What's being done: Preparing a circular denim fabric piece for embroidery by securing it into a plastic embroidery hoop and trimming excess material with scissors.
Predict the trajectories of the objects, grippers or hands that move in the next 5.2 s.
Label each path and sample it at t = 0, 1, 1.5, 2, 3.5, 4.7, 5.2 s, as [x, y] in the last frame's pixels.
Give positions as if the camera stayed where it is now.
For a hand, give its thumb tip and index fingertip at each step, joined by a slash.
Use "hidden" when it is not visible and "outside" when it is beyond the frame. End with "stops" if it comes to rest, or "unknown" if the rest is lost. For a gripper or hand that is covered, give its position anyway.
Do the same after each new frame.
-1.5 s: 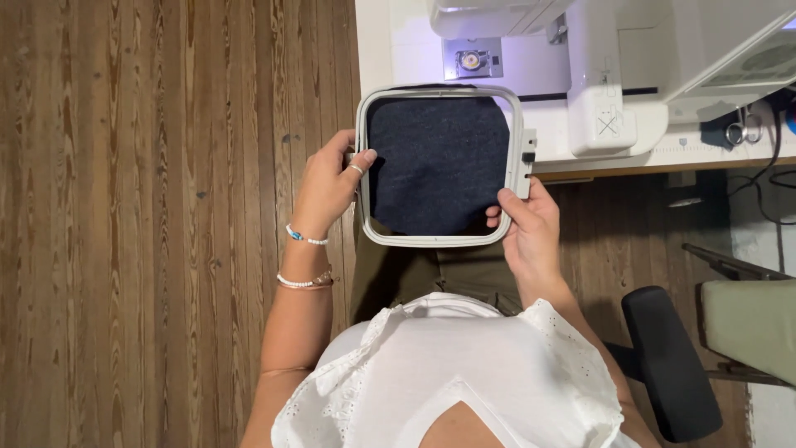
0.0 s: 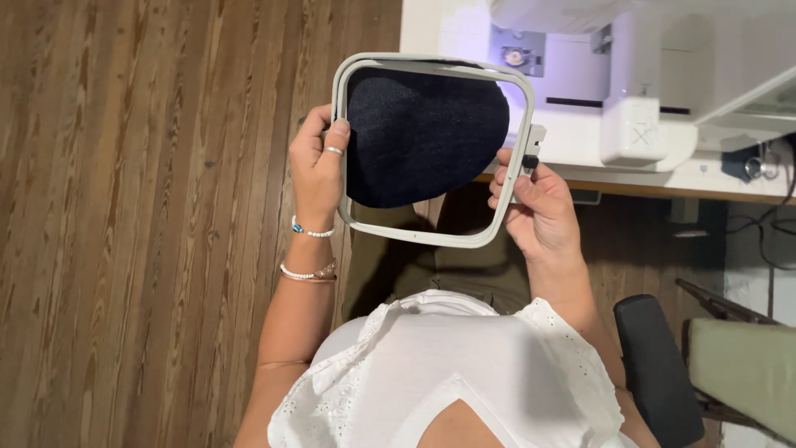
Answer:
outer embroidery hoop with clamp: [435, 152] [351, 197] [361, 198] [353, 162] outside outside outside
inner embroidery hoop ring: [433, 149] [345, 189] [354, 187] [354, 168] outside outside outside
round dark denim piece: [423, 137] [321, 189] [347, 182] [343, 154] outside outside outside
left hand: [341, 121]/[351, 116] [238, 181]/[252, 173] [241, 180]/[256, 174] [226, 172]/[234, 156] outside outside outside
right hand: [513, 179]/[502, 156] [384, 183]/[381, 168] [487, 160]/[418, 154] [429, 188]/[443, 136] outside outside outside

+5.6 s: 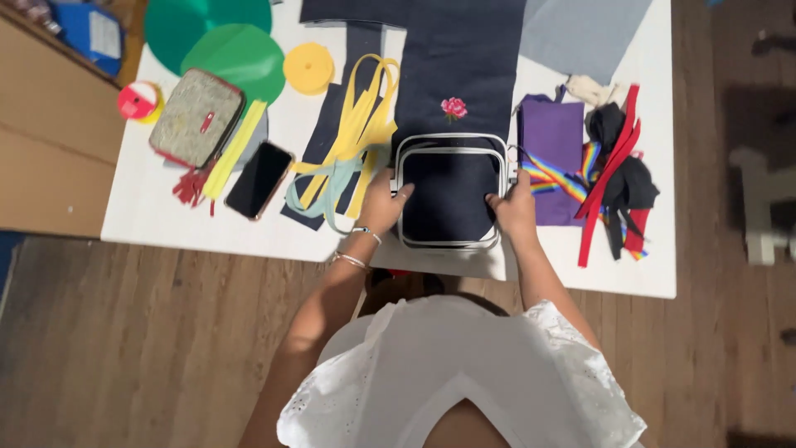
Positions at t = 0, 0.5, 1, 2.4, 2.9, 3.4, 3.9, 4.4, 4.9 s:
outer embroidery hoop with clamp: [451, 189] [447, 188] [445, 209] [452, 220] [460, 216] [431, 205] stops
inner embroidery hoop ring: [449, 197] [449, 199] [450, 209] [453, 218] [463, 219] [435, 208] [426, 208] stops
round dark denim piece: [450, 193] [438, 188] [438, 202] [432, 212] [439, 211] [422, 207] [417, 201] stops
bunch of yellow zippers: [358, 131] [339, 97] [342, 104] stops
pale green zipper: [330, 184] [300, 155] [308, 154] stops
long dark denim strip: [333, 118] [347, 69] [358, 78] stops
folded dark denim cloth: [352, 11] [352, 11] [352, 11] [344, 4] [344, 4] [344, 4] [344, 4] outside outside
left hand: [410, 185]/[396, 176] [362, 163]/[365, 145] [381, 193]/[388, 189] [371, 54]/[373, 43] [288, 99]/[288, 78] [345, 180]/[353, 169] [357, 108]/[362, 98] [353, 31]/[362, 28] outside
right hand: [487, 198]/[509, 174] [484, 184]/[510, 164] [486, 212]/[511, 206] [494, 214]/[516, 205] [500, 214]/[520, 205] [475, 206]/[491, 194] [467, 208]/[485, 196] [470, 208]/[487, 196] [474, 206]/[491, 197]

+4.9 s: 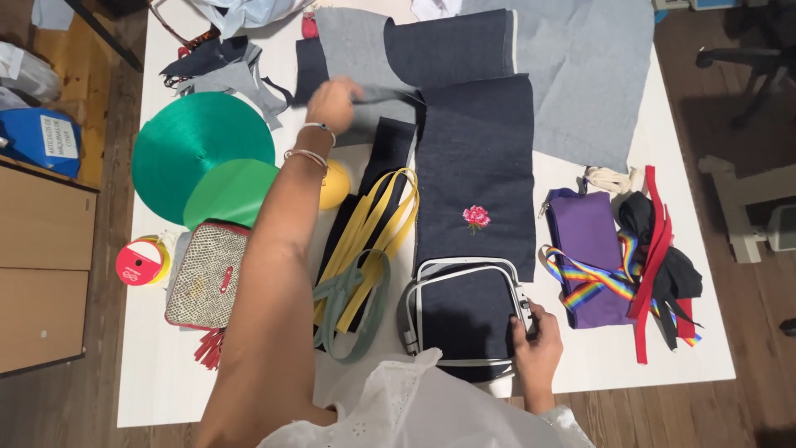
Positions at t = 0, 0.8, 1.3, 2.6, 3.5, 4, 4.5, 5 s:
outer embroidery hoop with clamp: [466, 317] [470, 328] [466, 311] [471, 321] [620, 301] [608, 314] stops
round dark denim piece: [464, 324] [466, 330] [465, 324] hidden [465, 376] stops
denim scrap with curved cutout: [358, 52] [357, 53] hidden [469, 340] [478, 309] [483, 303] [473, 312] [476, 324]
folded dark denim cloth: [408, 60] [333, 160] stops
left hand: [339, 109]/[365, 106] [345, 50]/[334, 45] unknown
right hand: [518, 320]/[531, 305] [519, 329]/[533, 315] [514, 318]/[530, 306] [540, 329]/[549, 316] [680, 353]/[692, 348] [526, 326]/[530, 324] [508, 366]/[493, 363] [532, 375]/[520, 356]

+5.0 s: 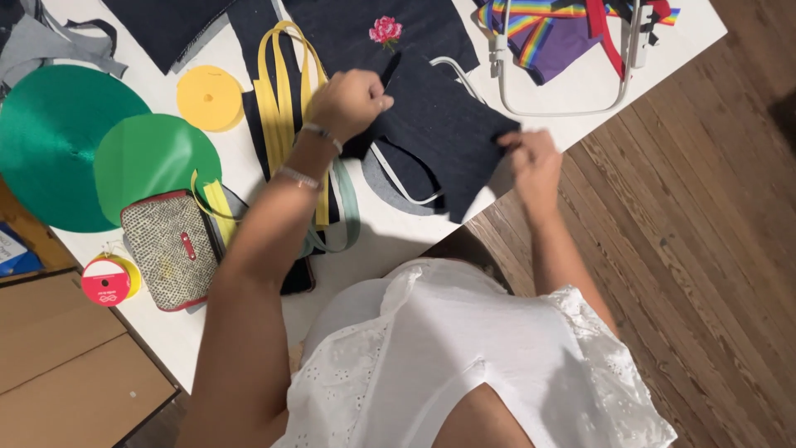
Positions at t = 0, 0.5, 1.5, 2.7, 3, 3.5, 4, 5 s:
round dark denim piece: [410, 177] [410, 177] [417, 161] [230, 62] [286, 167] [373, 242] [393, 241] [388, 213]
denim scrap with curved cutout: [435, 131] [426, 139] [433, 144] [436, 130] [440, 132] [438, 144] [434, 157] [455, 137]
round light grey-blue denim piece: [387, 187] [387, 187] [373, 185] [378, 116] stops
left hand: [392, 102]/[380, 108] [397, 175]/[374, 192] [380, 179]/[383, 187] [196, 14]/[192, 32] [352, 173]/[342, 153] [393, 200]/[386, 208] [399, 195]/[384, 205] [351, 163]/[348, 177]
right hand: [514, 145]/[498, 140] [481, 109]/[480, 76] [480, 118]/[487, 107] [491, 115]/[501, 113] [495, 118]/[506, 119] [491, 116]/[501, 120] [484, 121]/[493, 122] [514, 147]/[444, 145]

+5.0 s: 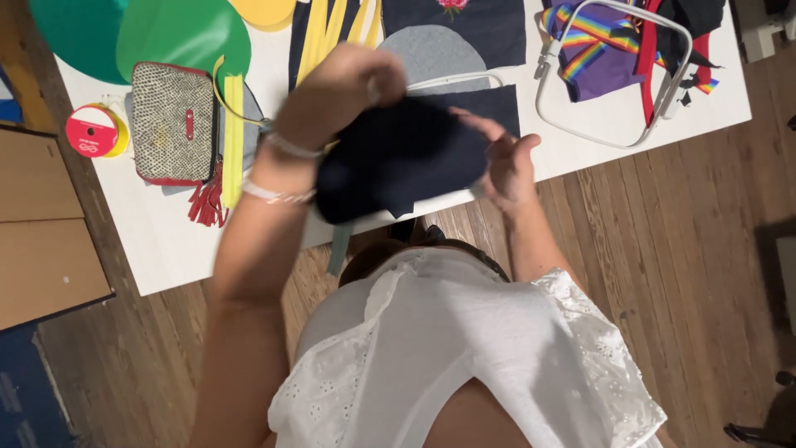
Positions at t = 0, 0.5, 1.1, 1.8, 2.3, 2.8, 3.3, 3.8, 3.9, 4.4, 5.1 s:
outer embroidery hoop with clamp: [613, 75] [613, 75] [613, 75] [613, 75] [613, 75] [613, 75] [603, 77] [584, 87] [537, 95] [454, 136] [455, 137]
round dark denim piece: [400, 156] [453, 131] [457, 134] [456, 134] [454, 134] [452, 136] [448, 133] [451, 135] stops
denim scrap with curved cutout: [488, 109] [488, 109] [394, 191] [393, 190] [392, 190] [391, 188] [389, 186] [390, 188] stops
left hand: [386, 89]/[378, 100] [412, 91]/[406, 104] [408, 120]/[398, 133] [396, 125]/[384, 106] [387, 122]/[382, 107] [400, 134]/[380, 104] [395, 137]/[377, 107] [396, 137]/[378, 108] [394, 135]/[378, 110] [385, 138]/[380, 112] [380, 133]/[380, 112]
right hand: [539, 135]/[473, 116] [494, 152]/[495, 141] [511, 155]/[514, 158] [506, 152]/[526, 143] [509, 141]/[519, 147] [541, 130]/[549, 136] [639, 118]/[670, 114] [615, 134]/[621, 137] [575, 137]/[583, 134] [513, 152]/[525, 144] [514, 153]/[526, 144]

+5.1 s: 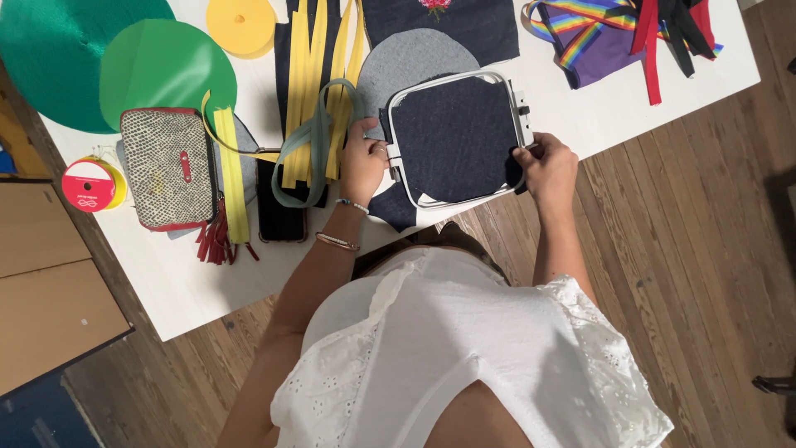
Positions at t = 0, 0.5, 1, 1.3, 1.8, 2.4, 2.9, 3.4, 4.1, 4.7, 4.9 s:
outer embroidery hoop with clamp: [456, 139] [507, 113] [617, 126] [622, 113] [573, 96] [561, 98] [552, 99] stops
inner embroidery hoop ring: [451, 141] [451, 141] [451, 141] [451, 141] [451, 141] [451, 141] [451, 141] [451, 141] [453, 153] [425, 185] [418, 178]
round dark denim piece: [454, 141] [452, 136] [449, 136] [444, 137] [436, 150] [564, 102] [551, 99] [546, 105] stops
denim scrap with curved cutout: [396, 208] [397, 204] [394, 204] [394, 207] [386, 213] [454, 156] [483, 152] [474, 155] [471, 155] [469, 168] [468, 167]
left hand: [379, 145]/[376, 123] [396, 137]/[374, 122] [398, 136]/[381, 142] [394, 139]/[379, 142] [383, 150]/[373, 144] [489, 71]/[485, 63] [495, 90]/[485, 88] [490, 99]/[475, 88] [421, 108]/[420, 94] [410, 137]/[405, 125] [398, 125]/[393, 122]
right hand: [518, 148]/[529, 137] [561, 138]/[571, 129] [660, 170]/[666, 165] [682, 144]/[695, 137] [634, 119]/[650, 107] [661, 145]/[594, 113] [592, 117]/[609, 114] [598, 120]/[623, 109] [598, 126]/[620, 117] stops

